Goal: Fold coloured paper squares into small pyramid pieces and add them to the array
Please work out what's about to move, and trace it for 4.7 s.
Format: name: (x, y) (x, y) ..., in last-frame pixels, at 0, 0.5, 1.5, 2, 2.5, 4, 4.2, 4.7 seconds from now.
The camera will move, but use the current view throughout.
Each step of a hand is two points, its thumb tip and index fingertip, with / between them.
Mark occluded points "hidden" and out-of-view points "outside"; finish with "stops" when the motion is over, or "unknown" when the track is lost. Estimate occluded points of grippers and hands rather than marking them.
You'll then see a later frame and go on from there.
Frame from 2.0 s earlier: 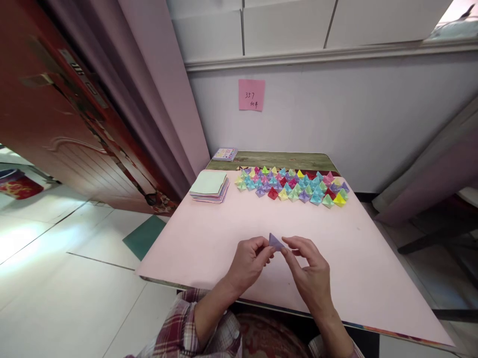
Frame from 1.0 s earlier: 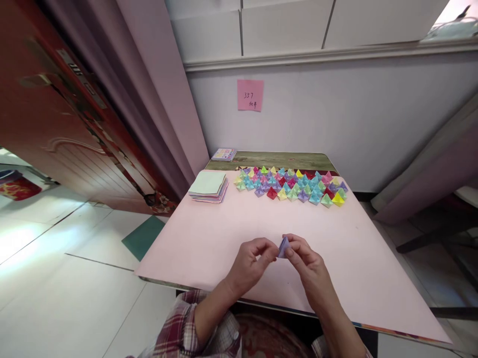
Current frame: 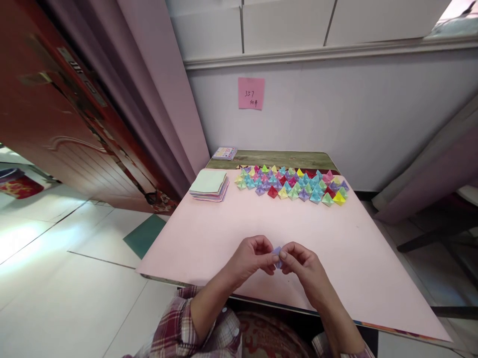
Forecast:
left hand: (282, 258)/(272, 255) (286, 257)/(278, 253) (275, 243)/(272, 248) (281, 254)/(283, 250) (284, 251)/(282, 252) (279, 251)/(274, 253) (280, 247)/(275, 251) (285, 252)/(280, 250)
right hand: (281, 252)/(282, 261) (284, 247)/(283, 253) (279, 257)/(276, 253) (286, 256)/(284, 251) (287, 252)/(286, 251) stops

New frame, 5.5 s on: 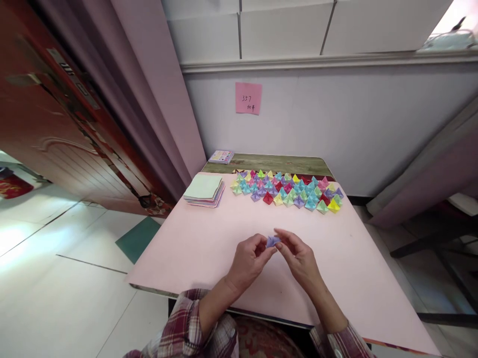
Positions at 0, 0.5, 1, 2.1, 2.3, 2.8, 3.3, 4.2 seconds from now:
purple origami pyramid: (273, 241) (264, 224) (263, 224) (262, 233) stops
left hand: (277, 249)/(272, 250) (244, 229)/(246, 226) (261, 224)/(267, 223) (255, 233)/(262, 236) (253, 237)/(260, 238) (258, 235)/(260, 236) stops
right hand: (278, 244)/(276, 235) (292, 231)/(290, 232) (266, 227)/(266, 228) (273, 236)/(263, 233) (274, 238)/(264, 237) (271, 239)/(263, 238) (273, 238)/(265, 234) (269, 234)/(267, 235)

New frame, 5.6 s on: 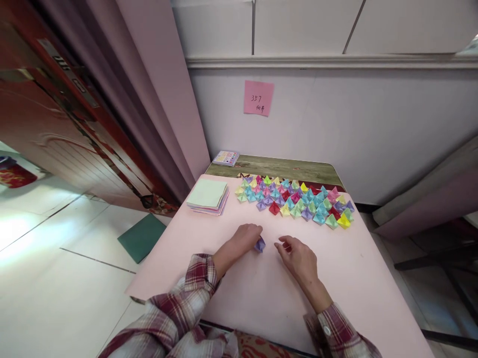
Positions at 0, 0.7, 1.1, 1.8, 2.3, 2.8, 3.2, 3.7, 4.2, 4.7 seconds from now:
purple origami pyramid: (260, 245) (258, 243) (258, 245) (256, 243) (250, 219) (251, 207) (252, 209) (247, 205) stops
left hand: (259, 238)/(259, 239) (254, 252)/(259, 247) (254, 252)/(259, 253) (249, 238)/(254, 234) (247, 213)/(251, 215) (250, 201)/(255, 199) (253, 215)/(253, 209) (246, 209)/(248, 210) (245, 208)/(247, 207) (260, 210)/(261, 209)
right hand: (279, 245)/(280, 241) (265, 251)/(261, 245) (263, 252)/(262, 252) (284, 244)/(282, 246) stops

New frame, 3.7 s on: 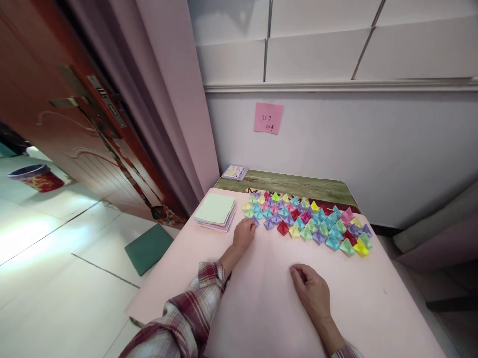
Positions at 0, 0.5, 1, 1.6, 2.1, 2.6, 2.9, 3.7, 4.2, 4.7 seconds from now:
left hand: (254, 226)/(256, 228) (253, 226)/(255, 224) (268, 229)/(270, 227) (270, 229)/(273, 231) (267, 227)/(272, 220) (223, 217)/(220, 212) (226, 229)/(222, 218) (221, 227)/(220, 219) (220, 226)/(220, 219) (217, 218)/(217, 221)

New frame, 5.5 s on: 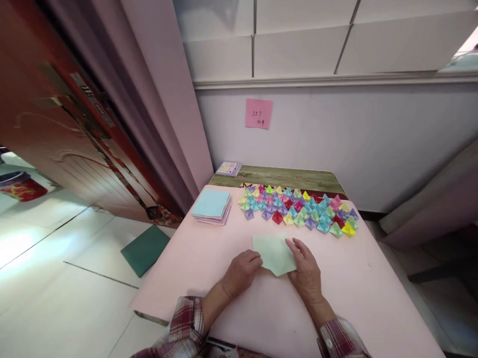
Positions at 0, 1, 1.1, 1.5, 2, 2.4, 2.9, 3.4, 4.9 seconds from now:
pale green paper square: (274, 255) (273, 250) (272, 251) (263, 253) (268, 261) (271, 267) (267, 266) (265, 270) (278, 260)
left hand: (258, 265)/(265, 268) (262, 261)/(264, 255) (261, 252)/(262, 253) (259, 249)/(256, 248) (252, 275)/(254, 254) (256, 276)/(260, 272) (251, 268)/(252, 247) (251, 266)/(248, 248) (280, 259)/(282, 258)
right hand: (292, 261)/(287, 242) (287, 263)/(281, 257) (287, 257)/(283, 255) (272, 273)/(273, 252) (289, 284)/(274, 275) (285, 278)/(284, 267) (277, 269)/(285, 255) (276, 267)/(279, 264) (290, 261)/(290, 262)

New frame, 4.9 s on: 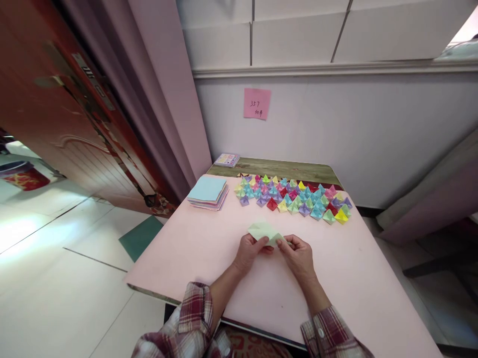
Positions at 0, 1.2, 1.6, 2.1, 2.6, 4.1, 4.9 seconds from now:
pale green paper square: (264, 234) (274, 246) (269, 254) (263, 258) (268, 245) (273, 253) (279, 255)
left hand: (269, 238)/(271, 239) (276, 243)/(274, 243) (268, 251)/(267, 257) (269, 254)/(267, 260) (267, 243)/(266, 248) (270, 251)/(268, 250) (278, 252)/(279, 254)
right hand: (278, 242)/(280, 244) (287, 238)/(285, 232) (281, 258)/(276, 243) (274, 253)/(278, 249) (294, 236)/(282, 231) (286, 241)/(286, 231) (286, 242)/(287, 231)

